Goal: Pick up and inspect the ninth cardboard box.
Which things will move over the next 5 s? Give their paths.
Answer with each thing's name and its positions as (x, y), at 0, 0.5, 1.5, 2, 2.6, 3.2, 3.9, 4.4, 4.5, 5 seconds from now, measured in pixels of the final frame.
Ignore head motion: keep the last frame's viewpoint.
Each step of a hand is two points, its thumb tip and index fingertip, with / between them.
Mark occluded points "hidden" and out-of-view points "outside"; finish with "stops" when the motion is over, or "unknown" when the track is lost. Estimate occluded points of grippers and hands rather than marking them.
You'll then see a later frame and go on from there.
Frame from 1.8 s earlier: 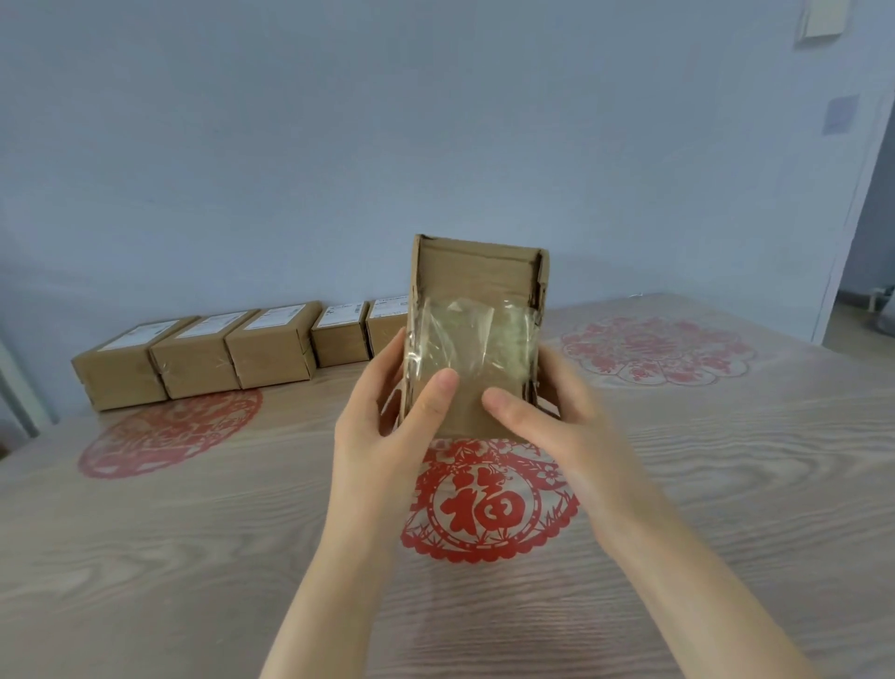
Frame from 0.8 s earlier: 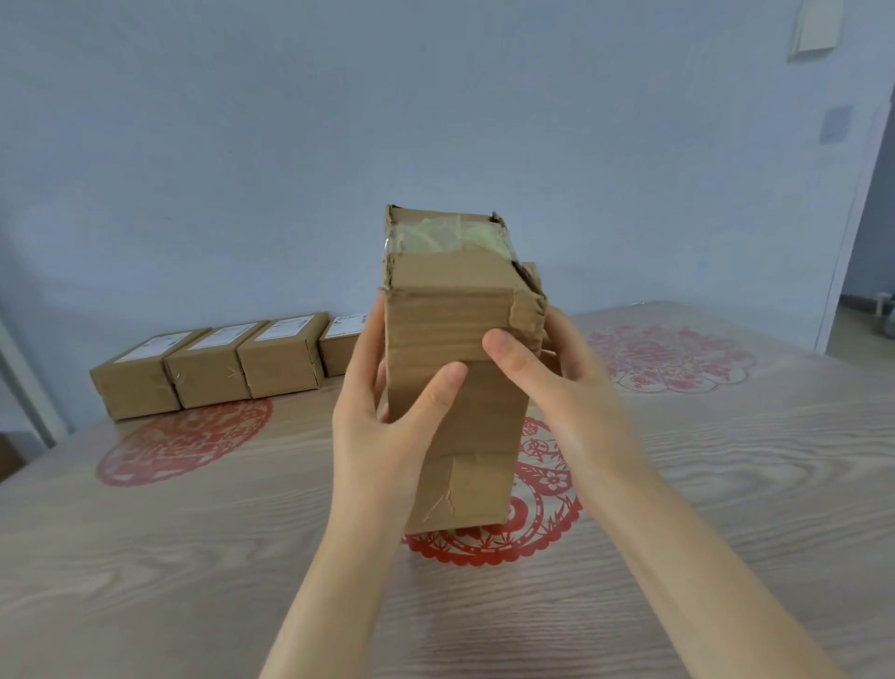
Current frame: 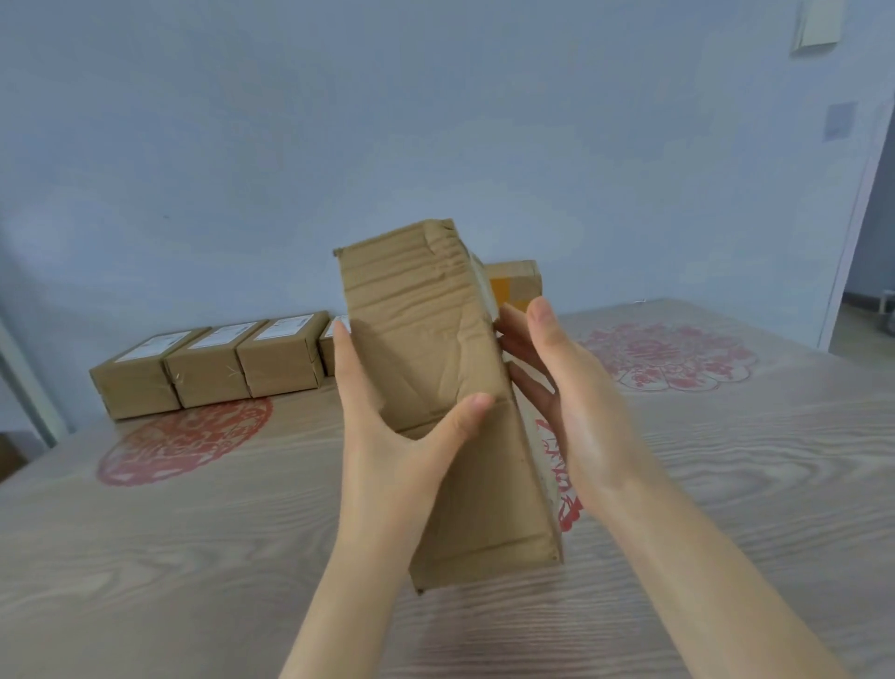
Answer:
long cardboard box with clear tape: (447, 406) (454, 449) (430, 479) (467, 458) (466, 432) (446, 365) (479, 225) (503, 192) (516, 197) (619, 132)
left hand: (496, 400)/(345, 306) (475, 382)/(378, 342) (382, 459)/(317, 373) (431, 438)/(384, 385) (401, 395)/(396, 364) (430, 341)/(388, 324) (434, 217)/(471, 230) (504, 189)/(490, 210) (514, 202)/(495, 222) (591, 141)/(572, 178)
right hand: (524, 297)/(478, 308) (464, 336)/(436, 323) (477, 364)/(491, 328) (498, 422)/(478, 430) (519, 407)/(492, 391) (468, 343)/(482, 301) (490, 203)/(492, 199) (521, 194)/(520, 174) (534, 194)/(533, 179) (655, 118)/(637, 129)

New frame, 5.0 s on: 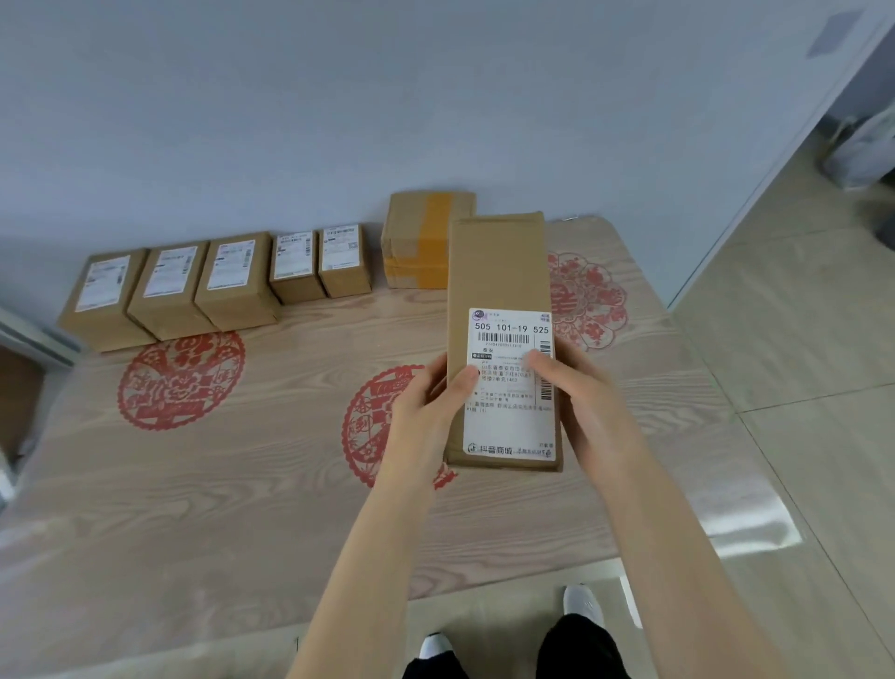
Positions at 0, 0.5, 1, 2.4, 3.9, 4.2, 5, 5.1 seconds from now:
long cardboard box with clear tape: (502, 343) (618, 335) (702, 378) outside (685, 337) (679, 350) (664, 347) (665, 347)
left hand: (475, 374)/(468, 357) (631, 361)/(612, 345) (726, 425)/(700, 395) outside (676, 336)/(678, 338) (670, 351)/(670, 352) (657, 357)/(656, 347) (659, 358)/(658, 347)
right hand: (521, 360)/(519, 330) (675, 345)/(654, 326) (760, 391)/(734, 374) outside (703, 326)/(693, 326) (697, 343)/(687, 341) (682, 347)/(674, 337) (684, 348)/(677, 337)

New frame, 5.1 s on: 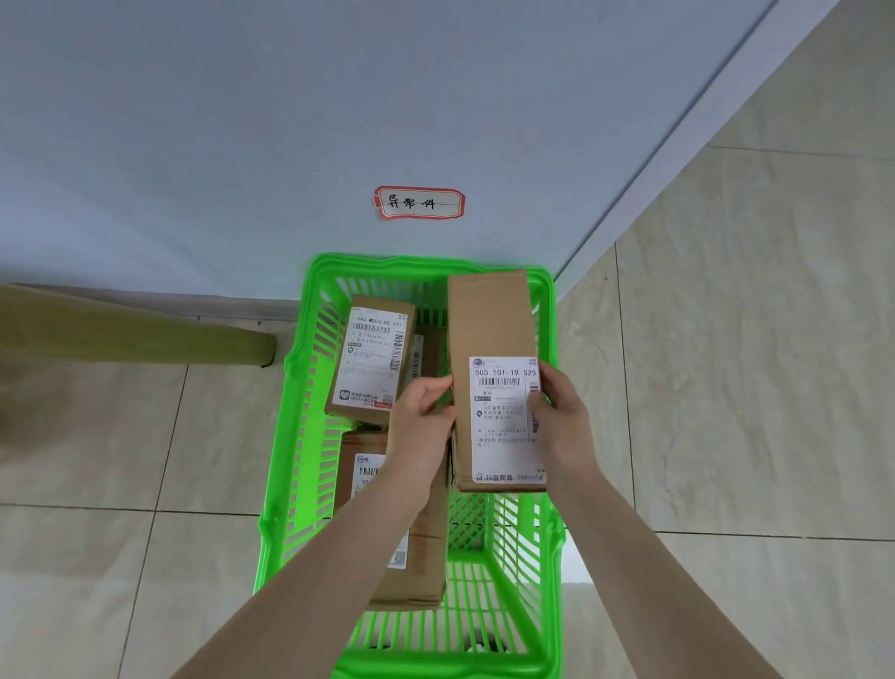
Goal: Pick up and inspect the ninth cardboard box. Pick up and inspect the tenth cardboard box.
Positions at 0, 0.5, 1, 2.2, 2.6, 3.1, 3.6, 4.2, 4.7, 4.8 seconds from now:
long cardboard box with clear tape: (496, 381) (484, 397) stops
left hand: (451, 415)/(456, 385) (451, 390)/(465, 411) (441, 393)/(461, 413) (406, 419)/(417, 415) (357, 390)/(357, 374) (325, 367)/(346, 374) unknown
right hand: (536, 400)/(527, 367) (520, 425)/(514, 385) (493, 452)/(502, 437) (474, 453)/(469, 458) (473, 446)/(453, 463) (487, 431)/(452, 458) unknown

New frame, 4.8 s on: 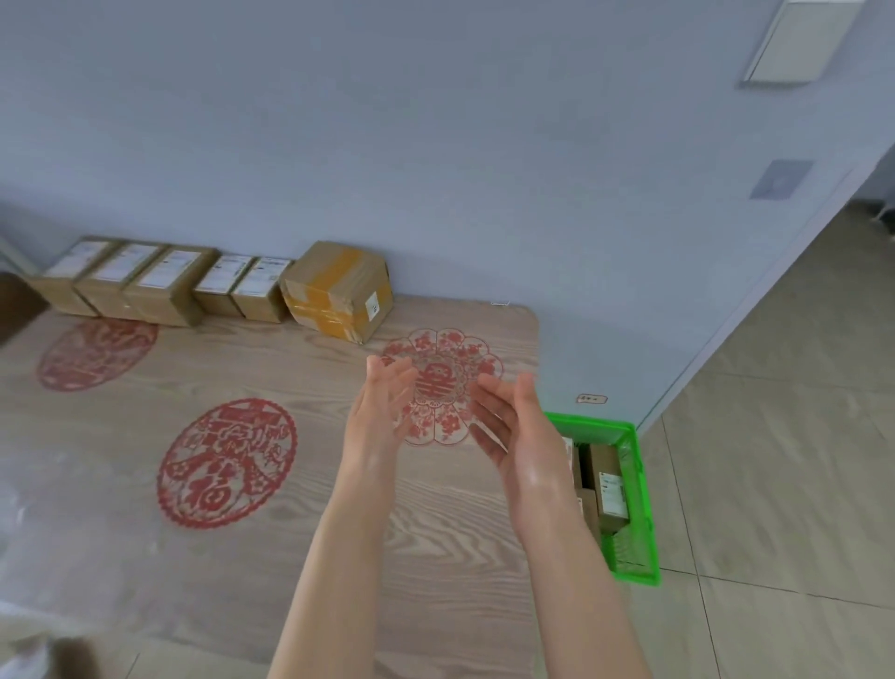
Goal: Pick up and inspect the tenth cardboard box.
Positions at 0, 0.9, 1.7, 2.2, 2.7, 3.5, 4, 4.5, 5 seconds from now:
cardboard box with yellow tape: (337, 291) (337, 291) (352, 293) (306, 300) (279, 327) (204, 354) (194, 401) (209, 410) (244, 383)
left hand: (374, 354)/(415, 356) (249, 250)/(270, 265) (294, 272)/(294, 277) (253, 258)/(243, 264) (192, 293)/(194, 284) (92, 337)/(95, 329) (78, 371)/(98, 369) (87, 406)/(102, 377) (148, 402)/(147, 389)
right hand: (516, 370)/(472, 379) (357, 270)/(349, 285) (356, 269)/(362, 292) (266, 263)/(328, 279) (238, 314)/(294, 314) (140, 364)/(167, 341) (133, 397)/(161, 386) (140, 400)/(174, 398) (189, 400)/(222, 388)

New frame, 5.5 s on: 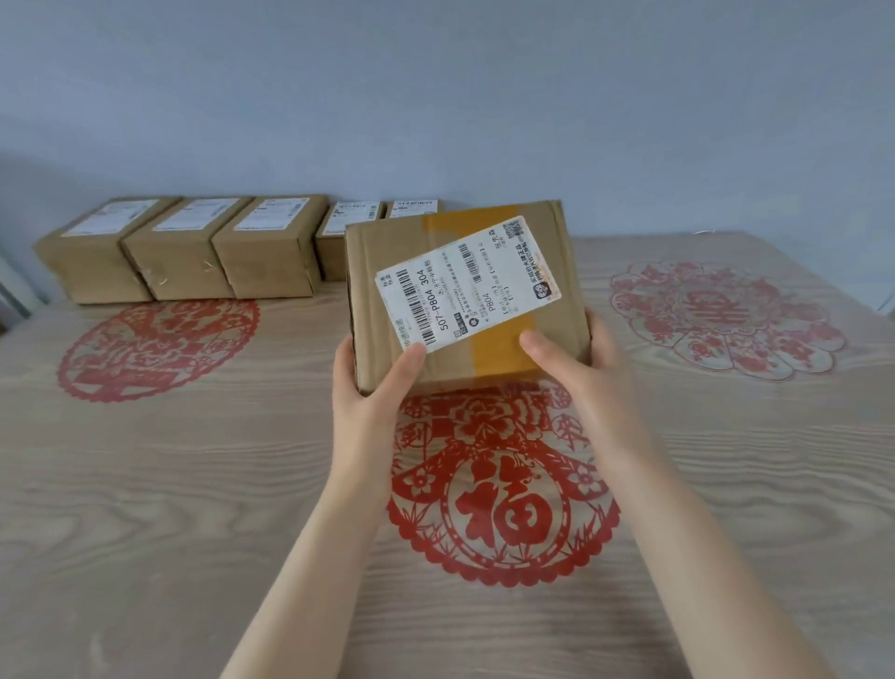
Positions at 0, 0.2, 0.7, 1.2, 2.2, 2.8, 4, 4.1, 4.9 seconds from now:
cardboard box with yellow tape: (467, 298) (465, 305) (490, 323) (472, 342) (479, 305) (495, 351) (471, 321) (486, 314) (477, 303)
left hand: (442, 345)/(386, 316) (437, 349)/(367, 305) (457, 370)/(397, 304) (430, 353)/(383, 306) (430, 355)/(390, 302) (452, 373)/(395, 290) (427, 359)/(396, 314) (446, 369)/(401, 312) (440, 349)/(372, 295)
right hand: (519, 336)/(541, 298) (513, 353)/(534, 311) (532, 354)/(558, 308) (502, 361)/(555, 314) (503, 369)/(588, 274) (547, 364)/(589, 278) (511, 371)/(584, 272) (526, 357)/(597, 274) (515, 386)/(563, 273)

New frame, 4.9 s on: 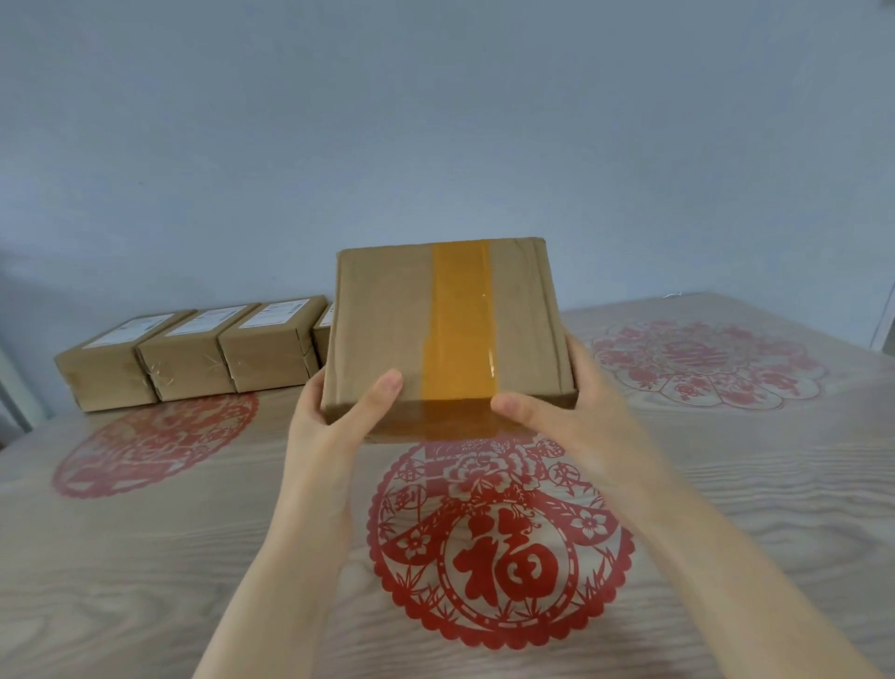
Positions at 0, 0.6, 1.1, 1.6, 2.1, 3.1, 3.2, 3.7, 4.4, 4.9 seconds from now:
cardboard box with yellow tape: (447, 337) (463, 368) (466, 368) (454, 346) (447, 370) (477, 385) (463, 381) (462, 376) (460, 374) (464, 382)
left hand: (415, 374)/(357, 348) (423, 386)/(358, 345) (422, 385)/(356, 338) (410, 380)/(361, 336) (406, 384)/(350, 341) (429, 403)/(390, 352) (421, 401)/(378, 349) (419, 397)/(390, 364) (419, 387)/(362, 351) (416, 387)/(371, 341)
right hand: (486, 400)/(525, 309) (500, 378)/(551, 316) (508, 375)/(534, 329) (504, 377)/(547, 318) (489, 410)/(510, 326) (537, 357)/(541, 331) (528, 363)/(533, 329) (539, 346)/(536, 308) (520, 366)/(535, 321) (529, 366)/(538, 329)

